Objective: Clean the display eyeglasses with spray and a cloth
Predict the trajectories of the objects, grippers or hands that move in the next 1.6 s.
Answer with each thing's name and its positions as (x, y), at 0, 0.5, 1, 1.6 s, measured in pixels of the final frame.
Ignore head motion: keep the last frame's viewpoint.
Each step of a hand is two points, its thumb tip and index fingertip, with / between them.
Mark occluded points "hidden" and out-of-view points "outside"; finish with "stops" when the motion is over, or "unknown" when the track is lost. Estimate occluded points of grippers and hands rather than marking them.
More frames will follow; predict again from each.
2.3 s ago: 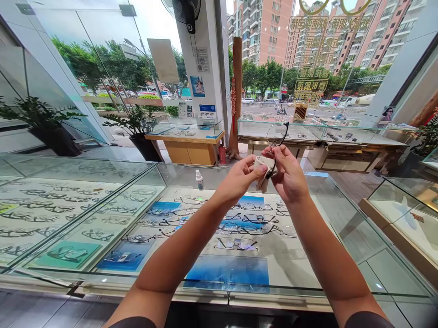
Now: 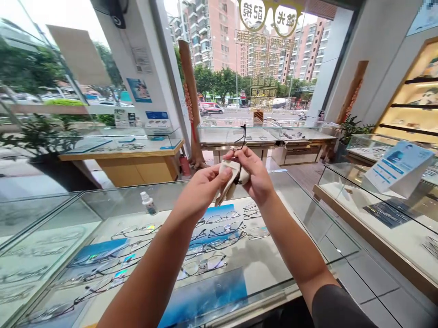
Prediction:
left hand: (237, 170)/(235, 179) (236, 166)/(237, 162) (231, 167)/(236, 161) (227, 164)/(234, 164)
right hand: (235, 151)/(240, 157) (234, 155)/(234, 160) (233, 156)/(236, 160) (230, 157)/(232, 162)

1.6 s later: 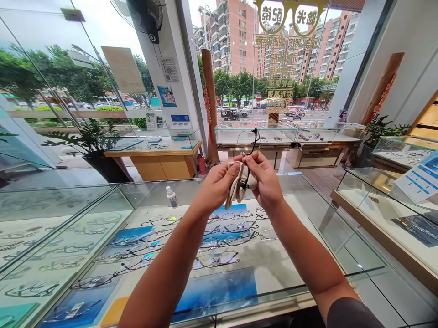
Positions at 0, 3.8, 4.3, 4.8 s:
black half-rim eyeglasses: (247, 159) hidden (258, 171) (220, 168)
beige cleaning cloth: (240, 181) hidden (257, 178) (211, 175)
right hand: (247, 156)/(249, 161) outside (299, 186)/(298, 183) (223, 174)/(225, 178)

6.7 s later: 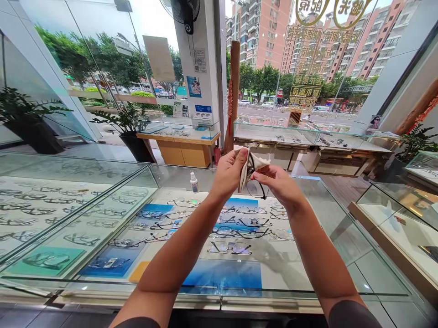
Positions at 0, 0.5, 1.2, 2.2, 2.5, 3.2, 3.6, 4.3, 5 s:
black half-rim eyeglasses: (253, 173) (273, 156) (267, 156) (276, 161) (274, 165) (275, 173) (278, 173) (262, 147) (259, 148)
beige cleaning cloth: (249, 166) (252, 172) (259, 177) (234, 170) (232, 171) (226, 180) (227, 181) (232, 186) (232, 186)
left hand: (249, 148)/(252, 161) (253, 154)/(256, 168) (269, 162)/(269, 168) (237, 153)/(240, 155) (240, 155)/(243, 159) (233, 172)/(232, 164) (263, 183)/(262, 146) (254, 158)/(235, 136) (252, 156)/(234, 138)
right hand: (252, 175)/(250, 177) (275, 154)/(273, 156) (265, 157)/(264, 162) (276, 155)/(275, 163) (273, 161)/(273, 168) (271, 170)/(273, 176) (274, 170)/(276, 177) (277, 166)/(289, 139) (270, 160)/(282, 144)

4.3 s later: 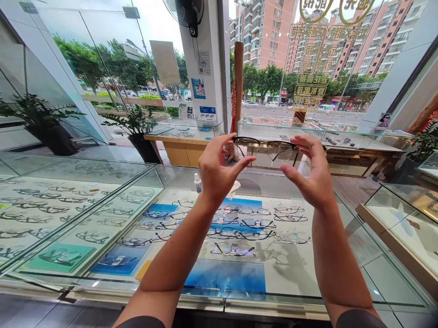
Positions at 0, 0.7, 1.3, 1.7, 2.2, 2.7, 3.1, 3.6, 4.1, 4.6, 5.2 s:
right hand: (280, 167)/(294, 139) (273, 160)/(286, 144) (273, 160)/(284, 144) (274, 158)/(286, 144) (276, 158)/(286, 141) (281, 156)/(289, 139) (281, 157)/(289, 139) (276, 157)/(286, 141) (275, 159)/(282, 142) (295, 147)/(292, 144) (301, 146)/(297, 145)

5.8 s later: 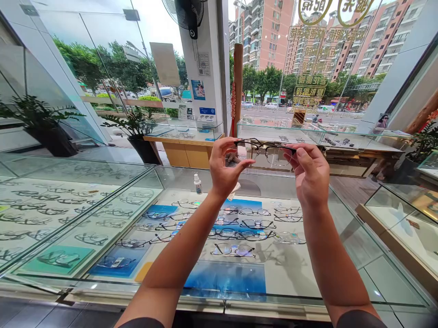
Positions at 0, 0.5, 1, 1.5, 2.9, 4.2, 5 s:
black half-rim eyeglasses: (266, 148) (264, 149) (269, 161) (272, 175) (299, 218) (299, 231) (299, 231)
thin dark-framed eyeglasses: (287, 211) (287, 211) (287, 211) (287, 211) hidden (297, 210) (243, 194)
left hand: (255, 161)/(236, 142) (255, 159)/(239, 141) (265, 170)/(255, 150) (271, 186)/(261, 159) (294, 218)/(293, 218) (292, 217)/(293, 215) (244, 195)/(243, 195)
right hand: (298, 150)/(294, 149) (294, 149)/(292, 149) (276, 162)/(273, 161) (276, 176)/(273, 179) (335, 239)/(332, 238) (334, 241)/(328, 240) (256, 205)/(254, 205)

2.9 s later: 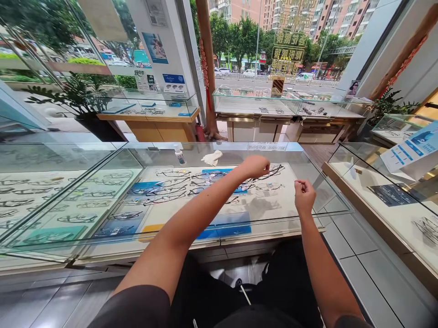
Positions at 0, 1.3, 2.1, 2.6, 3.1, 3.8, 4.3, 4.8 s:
thin dark-framed eyeglasses: hidden (271, 169) (222, 157) (224, 158) (228, 162) (229, 162) (230, 161) (228, 155)
left hand: (267, 172)/(267, 173) (267, 174)/(267, 173) (222, 157)/(223, 159) (224, 158)/(225, 161) (227, 162)/(227, 163) (229, 163)/(228, 164) (228, 162)/(227, 164) (224, 160)/(224, 163)
right hand: (296, 182)/(295, 183) (295, 184)/(293, 186) (234, 165)/(233, 165) (235, 168)/(234, 171) (235, 170)/(235, 174) (235, 168)/(235, 170) (232, 165)/(234, 168) (255, 149)/(256, 149)

